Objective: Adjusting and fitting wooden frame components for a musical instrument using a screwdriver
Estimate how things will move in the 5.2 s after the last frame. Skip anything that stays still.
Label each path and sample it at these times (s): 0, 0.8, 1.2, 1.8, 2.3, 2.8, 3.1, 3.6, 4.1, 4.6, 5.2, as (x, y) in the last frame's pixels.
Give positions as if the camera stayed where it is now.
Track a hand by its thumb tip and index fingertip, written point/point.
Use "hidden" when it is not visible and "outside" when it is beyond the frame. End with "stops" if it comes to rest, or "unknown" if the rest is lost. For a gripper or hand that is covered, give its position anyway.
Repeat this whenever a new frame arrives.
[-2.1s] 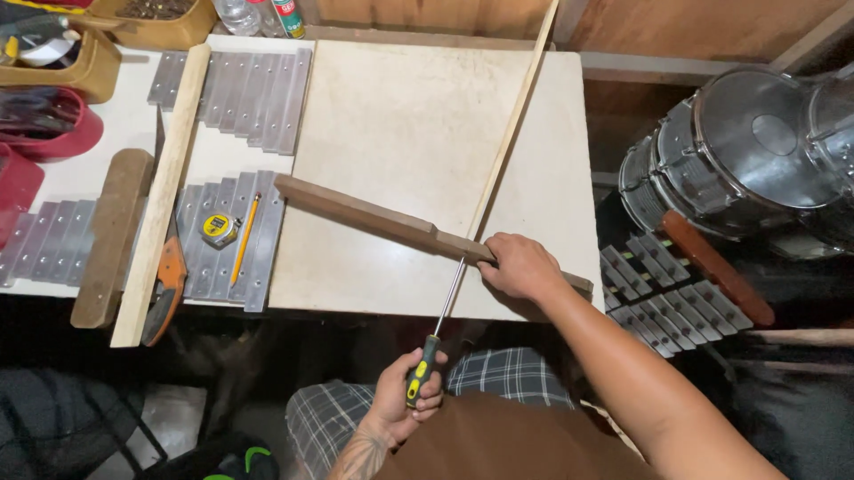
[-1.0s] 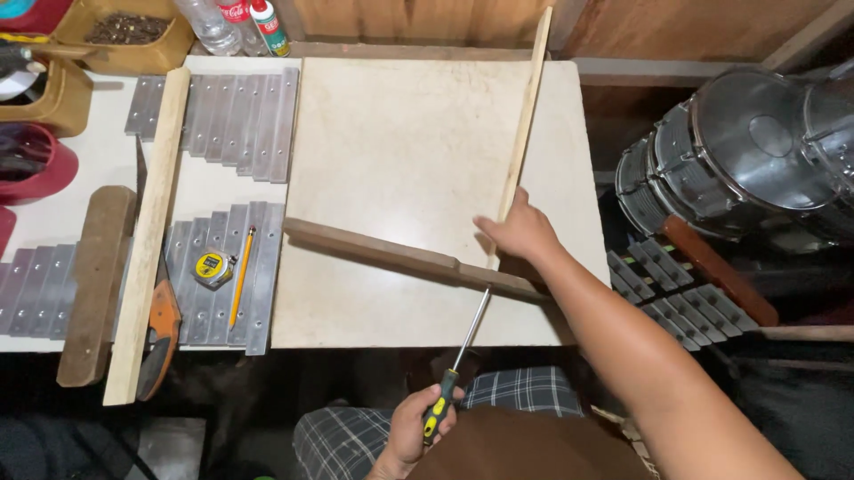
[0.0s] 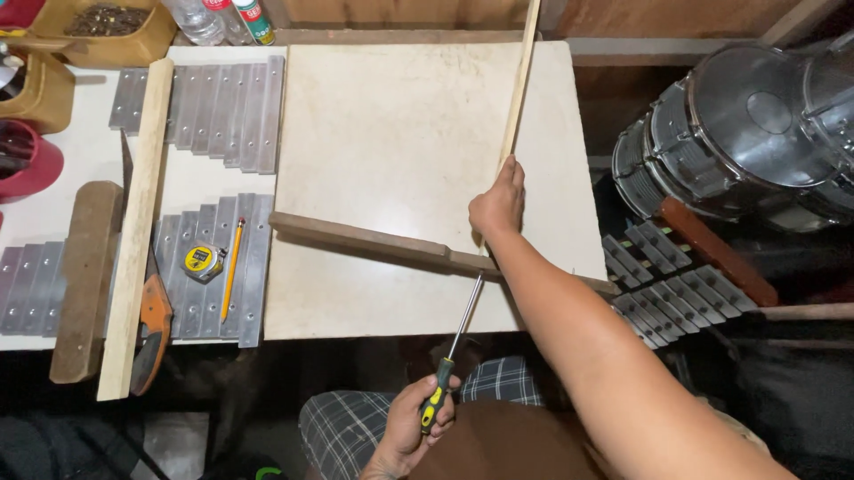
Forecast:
left hand: (435, 375)/(458, 384) (433, 375)/(454, 381) (432, 377)/(455, 383) (434, 378)/(457, 383) (436, 376)/(462, 383) (448, 381)/(442, 366) (444, 385)/(439, 366) (419, 375)/(453, 377) (448, 389)/(432, 361) (431, 383)/(450, 368) (450, 382)/(436, 357)
right hand: (491, 198)/(515, 157) (484, 195)/(510, 155) (483, 192)/(511, 155) (501, 282)/(504, 246) (497, 280)/(503, 265) stops

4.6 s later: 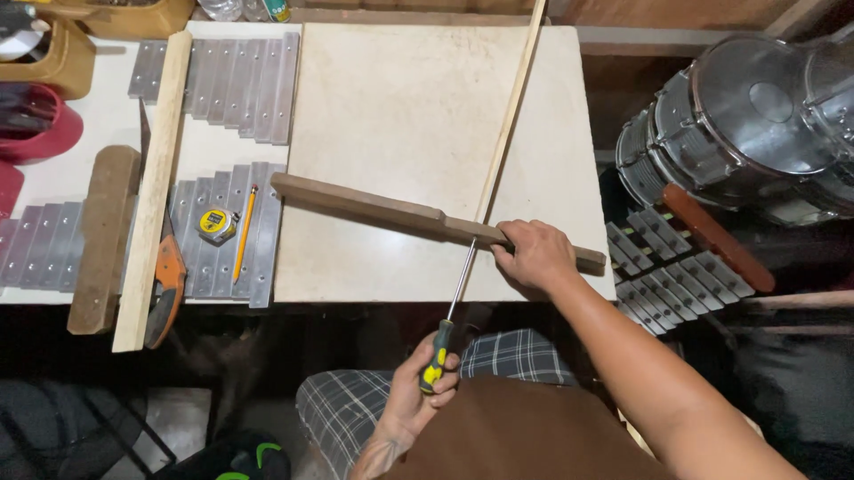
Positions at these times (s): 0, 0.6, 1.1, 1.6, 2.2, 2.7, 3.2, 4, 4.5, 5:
left hand: (432, 347)/(451, 334) (451, 348)/(438, 325) (431, 346)/(442, 334) (447, 343)/(436, 321) (427, 346)/(445, 330) (446, 345)/(435, 326) (435, 349)/(443, 327) (445, 349)/(438, 328) (433, 332)/(459, 333) (442, 346)/(438, 327)

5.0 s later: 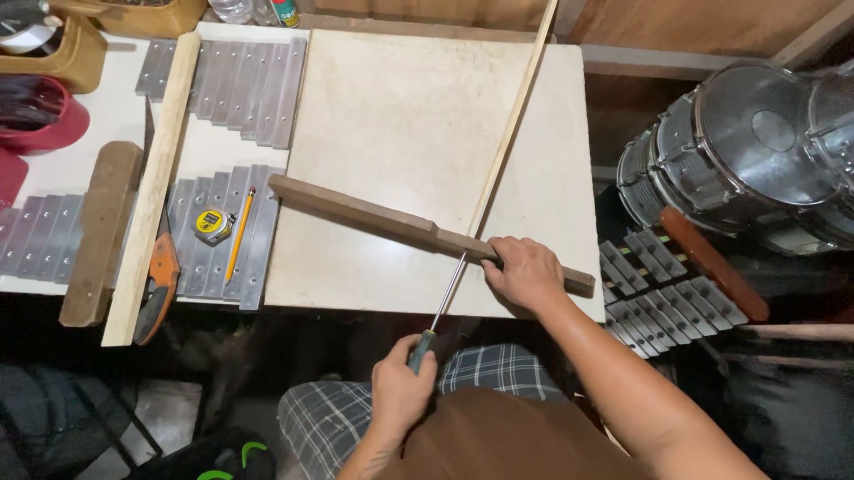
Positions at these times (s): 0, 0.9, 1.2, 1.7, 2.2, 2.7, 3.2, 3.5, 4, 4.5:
green and yellow screwdriver: (430, 335) (433, 335) (429, 334) (430, 331) (436, 335) (432, 334) (379, 343) (335, 349) (353, 331) (359, 331)
wooden frame of brown plank and pale slat: (432, 236) (433, 235) (433, 235) (433, 234) (434, 235) (434, 236) (434, 235) (452, 238) (502, 183) (507, 173)
left hand: (427, 356)/(425, 337) (436, 355)/(426, 341) (415, 354)/(429, 344) (432, 354)/(419, 327) (419, 346)/(439, 338) (434, 352)/(424, 330) (371, 370)/(366, 339) (330, 377)/(325, 347) (349, 356)/(340, 329) (356, 358)/(346, 329)
right hand: (486, 263)/(494, 253) (487, 263)/(494, 253) (487, 264)/(496, 259) (487, 263)/(496, 255) (487, 262)/(495, 254) (486, 263)/(493, 253) (487, 263)/(495, 255) (509, 266)/(513, 251) (595, 223)/(591, 201) (611, 207)/(608, 178)

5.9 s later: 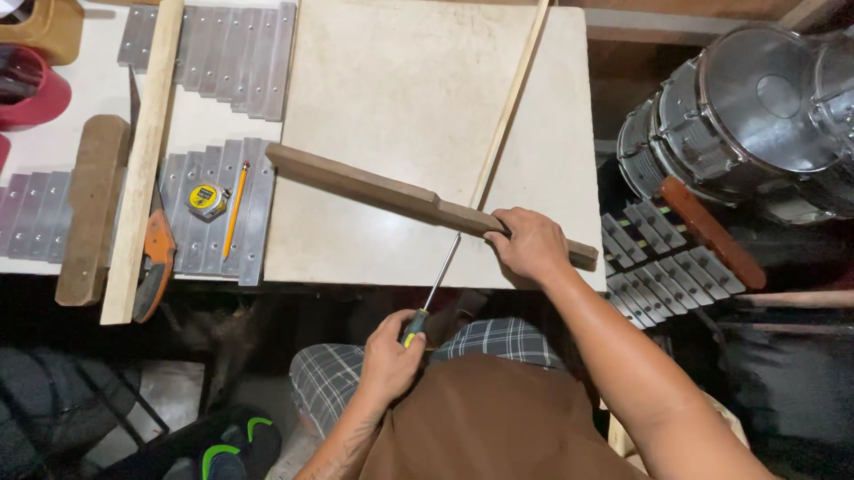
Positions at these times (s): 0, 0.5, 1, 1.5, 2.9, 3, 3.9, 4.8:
green and yellow screwdriver: (422, 313) (426, 305) (428, 304) (429, 303) (420, 303) (424, 301) (425, 301) (439, 304)
left hand: (418, 334)/(414, 313) (422, 326)/(420, 306) (422, 328)/(419, 307) (422, 326)/(424, 309) (420, 319)/(412, 307) (423, 318)/(416, 305) (423, 317)/(418, 305) (426, 310)/(445, 311)

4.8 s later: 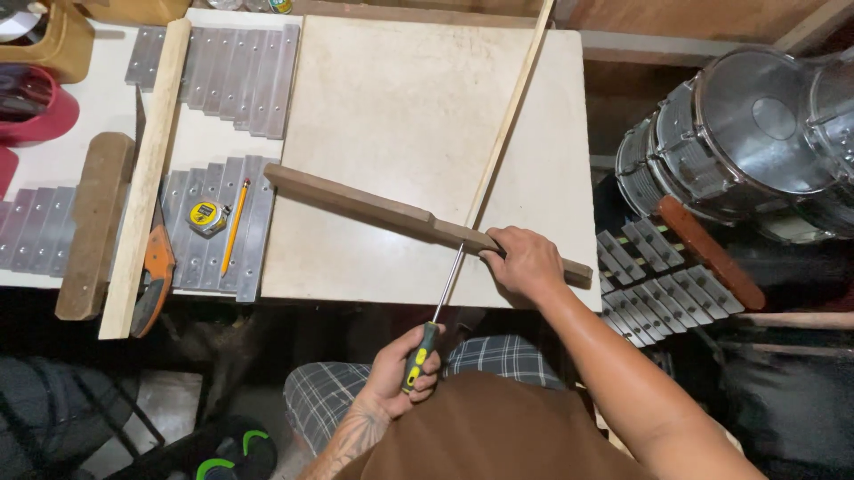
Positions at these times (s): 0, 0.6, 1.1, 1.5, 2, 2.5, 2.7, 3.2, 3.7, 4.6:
green and yellow screwdriver: (432, 327) (424, 328) (332, 349) (300, 310) (335, 255) (335, 255) (335, 255) (335, 255) (335, 255) (293, 239)
wooden frame of brown plank and pale slat: (428, 225) (428, 225) (428, 226) (444, 243) (483, 253) (477, 291) (477, 289) (478, 292) (480, 289) (465, 288)
left hand: (422, 329)/(441, 330) (425, 340)/(415, 324) (341, 366)/(325, 341) (320, 321)/(297, 297) (332, 266)/(299, 239) (230, 316)/(208, 278) (243, 309)/(212, 277) (266, 319)/(231, 290) (309, 321)/(283, 298) (285, 284)/(273, 271)
right hand: (484, 252)/(487, 234) (483, 252)/(486, 236) (482, 252)/(489, 242) (509, 279)/(515, 250) (563, 289)/(564, 257) (579, 287)/(573, 287) (580, 288)/(576, 286) (570, 292)/(567, 286) (564, 292)/(563, 284) (535, 313)/(533, 293)

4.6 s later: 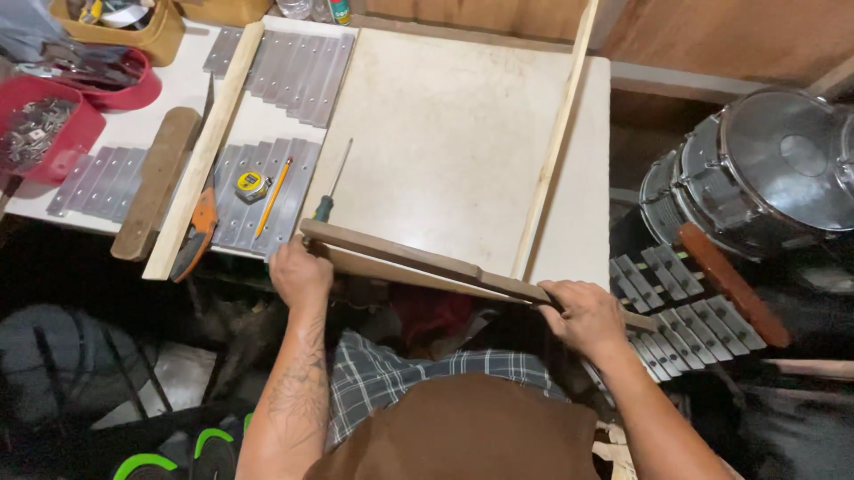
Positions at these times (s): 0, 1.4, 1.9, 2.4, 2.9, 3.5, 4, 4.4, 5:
wooden frame of brown plank and pale slat: (478, 276) (468, 233) (466, 238) (467, 261) (472, 254) (490, 264) (512, 284) (507, 280) (489, 263)
left hand: (312, 252)/(303, 238) (333, 272)/(319, 258) (369, 248)/(354, 236) (396, 255)/(395, 252) (393, 256)/(392, 251) (412, 286)/(382, 252) (446, 346)/(442, 321) (431, 326)/(423, 304) (340, 254)/(333, 245)
right hand: (543, 308)/(543, 287) (522, 265)/(525, 244) (518, 269)/(521, 254) (533, 281)/(529, 265) (540, 265)/(538, 258) (543, 267)/(540, 255) (549, 240)/(537, 219) (554, 252)/(547, 246) (549, 292)/(549, 280)

